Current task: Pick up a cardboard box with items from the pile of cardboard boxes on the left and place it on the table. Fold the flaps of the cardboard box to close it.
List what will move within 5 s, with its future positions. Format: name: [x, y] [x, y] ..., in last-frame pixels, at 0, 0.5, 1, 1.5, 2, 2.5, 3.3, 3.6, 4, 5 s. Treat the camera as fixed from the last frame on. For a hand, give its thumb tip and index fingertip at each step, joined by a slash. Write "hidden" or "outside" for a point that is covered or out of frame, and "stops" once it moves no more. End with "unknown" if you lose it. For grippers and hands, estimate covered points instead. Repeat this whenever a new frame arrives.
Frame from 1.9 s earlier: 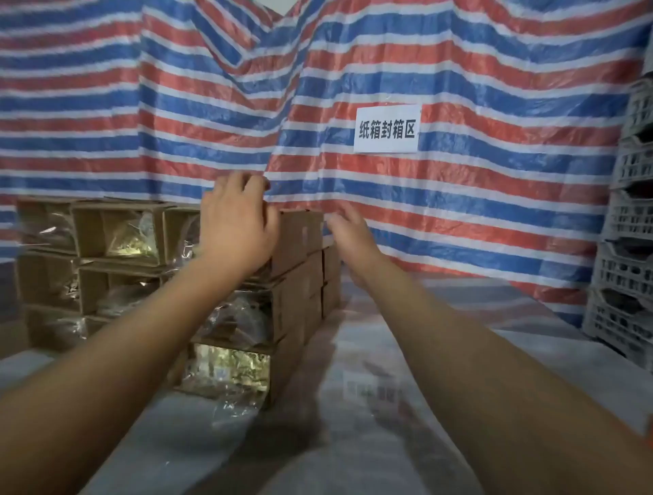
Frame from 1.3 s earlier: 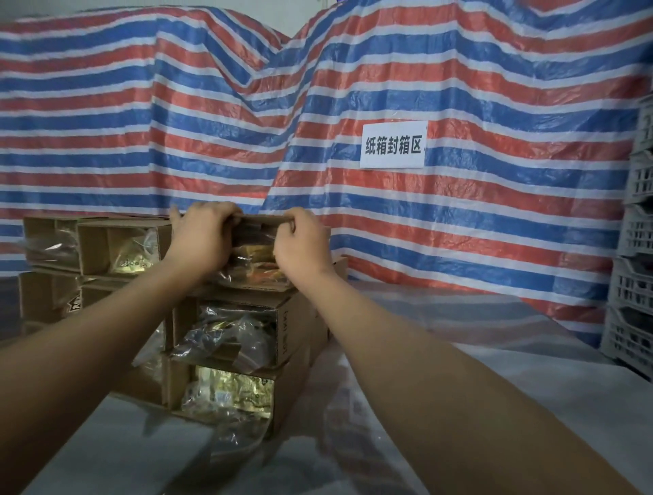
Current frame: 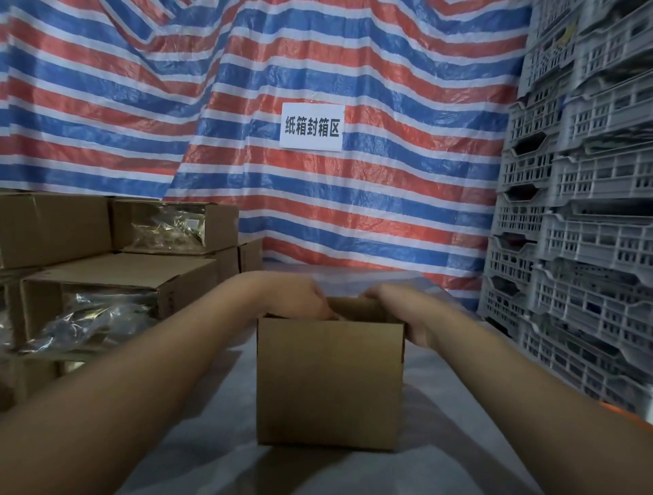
small brown cardboard box: [330, 376] [331, 375] [330, 374] [329, 375] [330, 375] [332, 380] [332, 386] stops
orange and blue tape gun: [624, 413] [624, 413] [624, 413] [624, 413] [624, 413] [624, 413] [624, 413] [624, 413] [578, 445] [370, 283]
left hand: [338, 315]/[336, 324] [330, 284]/[329, 296] [285, 303]/[303, 304] [293, 320]/[306, 329] [280, 309]/[299, 320] [297, 332]/[278, 276] [314, 331]/[324, 323] [363, 359]/[362, 324] [360, 359]/[360, 326] [293, 268]/[321, 299]
right hand: [362, 294]/[358, 304] [388, 285]/[375, 292] [396, 302]/[383, 305] [382, 313]/[369, 314] [395, 323]/[370, 335] [373, 339]/[394, 297] [376, 336]/[366, 329] [378, 323]/[367, 319] [504, 385]/[549, 389] [356, 230]/[363, 264]

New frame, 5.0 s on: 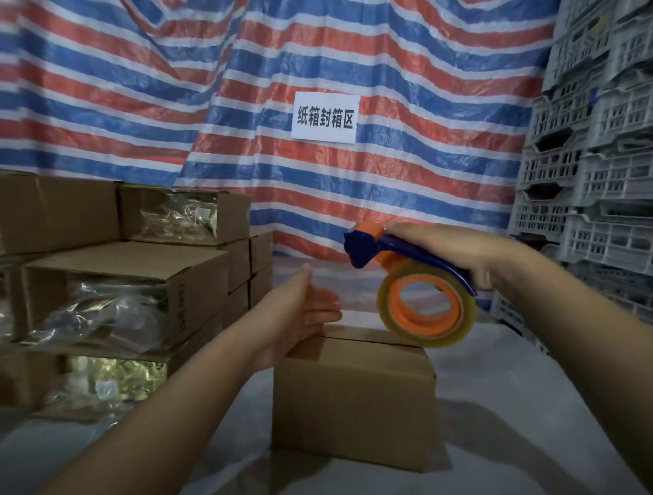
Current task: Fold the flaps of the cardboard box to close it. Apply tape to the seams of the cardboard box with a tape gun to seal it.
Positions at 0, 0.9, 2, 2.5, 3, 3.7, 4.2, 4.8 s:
orange and blue tape gun: [416, 284] [392, 295] [408, 312] [403, 312] [402, 314] [522, 358] [569, 356] [539, 398]
left hand: [313, 263]/[341, 297] [319, 295]/[328, 298] [270, 321]/[274, 327] [288, 346]/[291, 362] [313, 318]/[304, 338] [328, 310]/[321, 313] [437, 377]/[425, 330] [441, 380]/[437, 341]
right hand: [382, 224]/[388, 261] [349, 252]/[360, 277] [347, 277]/[372, 299] [339, 283]/[365, 300] [338, 285]/[362, 298] [447, 317]/[475, 336] [484, 316]/[512, 341] [484, 382]/[508, 379]

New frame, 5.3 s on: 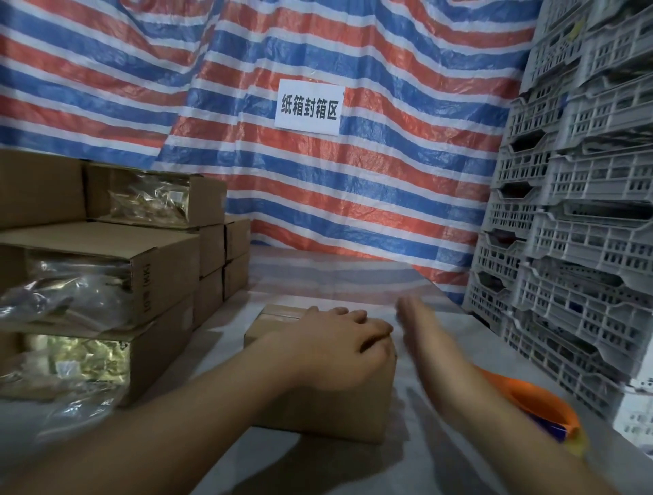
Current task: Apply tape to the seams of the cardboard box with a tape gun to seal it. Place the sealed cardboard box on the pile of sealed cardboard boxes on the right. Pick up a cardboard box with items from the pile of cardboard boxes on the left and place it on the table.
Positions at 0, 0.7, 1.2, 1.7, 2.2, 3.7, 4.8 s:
small brown cardboard box: [324, 378] [313, 378] [312, 302] [306, 280] [302, 276] [262, 261] [262, 261]
small brown cardboard box: [156, 197] [156, 197] [156, 197] [156, 197] [156, 197] [156, 197] [168, 205]
left hand: [387, 341]/[394, 319] [259, 334]/[262, 307] [284, 261]/[275, 278] [284, 258]/[287, 265] [278, 249]/[274, 264] [102, 190]/[113, 215] [146, 182]/[146, 155]
right hand: [402, 305]/[385, 310] [363, 357]/[370, 334] [346, 272]/[341, 289] [332, 264]/[328, 271] [327, 255]/[323, 274] [334, 289]/[324, 316] [178, 172]/[204, 137]

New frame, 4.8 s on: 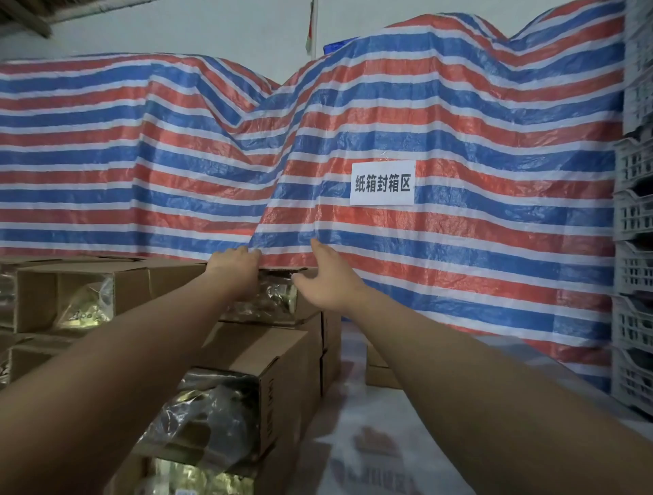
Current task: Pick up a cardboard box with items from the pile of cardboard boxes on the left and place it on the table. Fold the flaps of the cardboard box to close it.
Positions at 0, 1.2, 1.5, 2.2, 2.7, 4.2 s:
small brown cardboard box: [271, 296] [382, 300] [445, 394] outside outside outside
left hand: [257, 279]/[257, 253] [382, 228]/[370, 229] [434, 296]/[420, 296] [533, 458]/[531, 465] [504, 461]/[499, 475] [438, 479]/[435, 411]
right hand: [292, 271]/[312, 233] [453, 248]/[445, 256] [522, 312]/[514, 325] [541, 443]/[526, 441] outside outside/[545, 442]

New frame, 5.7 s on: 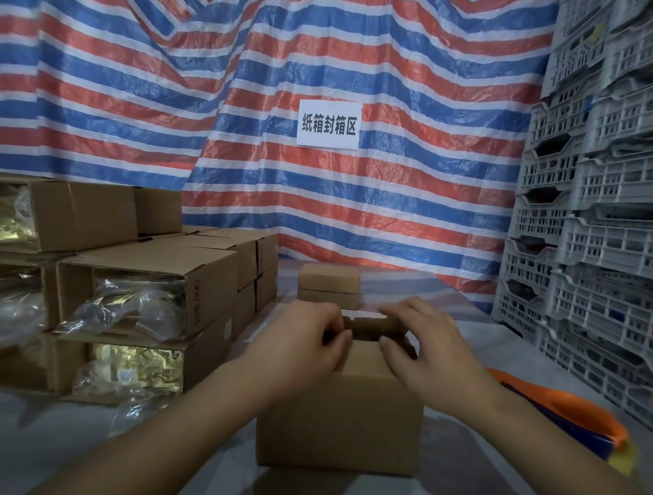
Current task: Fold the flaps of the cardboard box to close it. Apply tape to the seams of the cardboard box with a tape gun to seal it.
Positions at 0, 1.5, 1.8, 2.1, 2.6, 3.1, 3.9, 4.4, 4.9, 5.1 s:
small brown cardboard box: [341, 400] [365, 403] [376, 406] [385, 409] [377, 406] [377, 402] [378, 404] [387, 406] [386, 411] [386, 411]
orange and blue tape gun: [566, 418] [506, 398] [486, 284] [433, 269] [406, 299] [414, 298] [413, 299] [418, 306] [402, 324] [379, 328]
left hand: [352, 333]/[351, 338] [386, 374]/[385, 336] [393, 379]/[390, 339] [401, 383]/[394, 341] [334, 294]/[355, 311] [349, 261]/[367, 295] [328, 296]/[336, 299] [309, 298]/[319, 298] [288, 324]/[289, 339] [288, 331]/[288, 350]
right hand: [377, 337]/[370, 305] [484, 396]/[510, 389] [475, 248]/[477, 275] [426, 206]/[420, 249] [395, 247]/[389, 281] [385, 245]/[382, 282] [372, 248]/[378, 283] [380, 257]/[386, 285] [356, 270]/[384, 301] [342, 280]/[375, 307]

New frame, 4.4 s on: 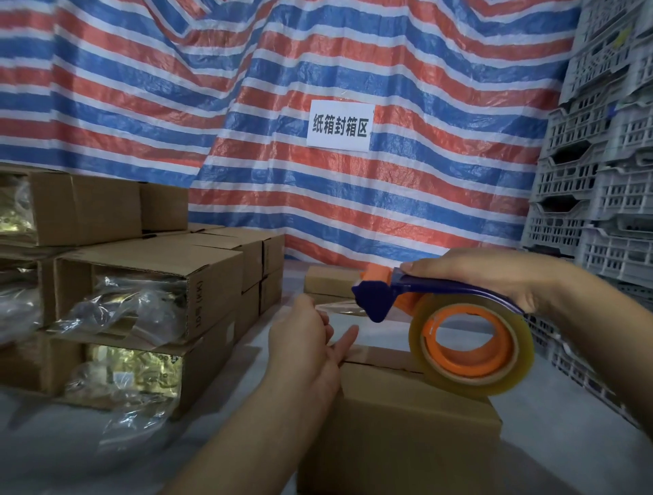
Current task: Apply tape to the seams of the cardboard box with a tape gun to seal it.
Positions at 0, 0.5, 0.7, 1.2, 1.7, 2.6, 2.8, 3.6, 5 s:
small brown cardboard box: [400, 427] [400, 433] [400, 433] [400, 433] [395, 440] [403, 436] [405, 435] [409, 433] [403, 435]
orange and blue tape gun: [454, 327] [440, 333] [432, 333] [429, 330] [426, 330] [513, 361] [537, 370] [583, 397] [628, 399]
left hand: [317, 304]/[329, 305] [294, 332]/[296, 348] [295, 339]/[294, 360] [312, 353]/[313, 386] [299, 325]/[320, 321] [344, 363]/[345, 337] [345, 364]/[344, 353] [459, 419]/[432, 337] [513, 422]/[493, 373]
right hand: [396, 264]/[401, 294] [370, 276]/[400, 311] [354, 287]/[390, 318] [360, 297]/[367, 303] [350, 295]/[377, 315] unknown

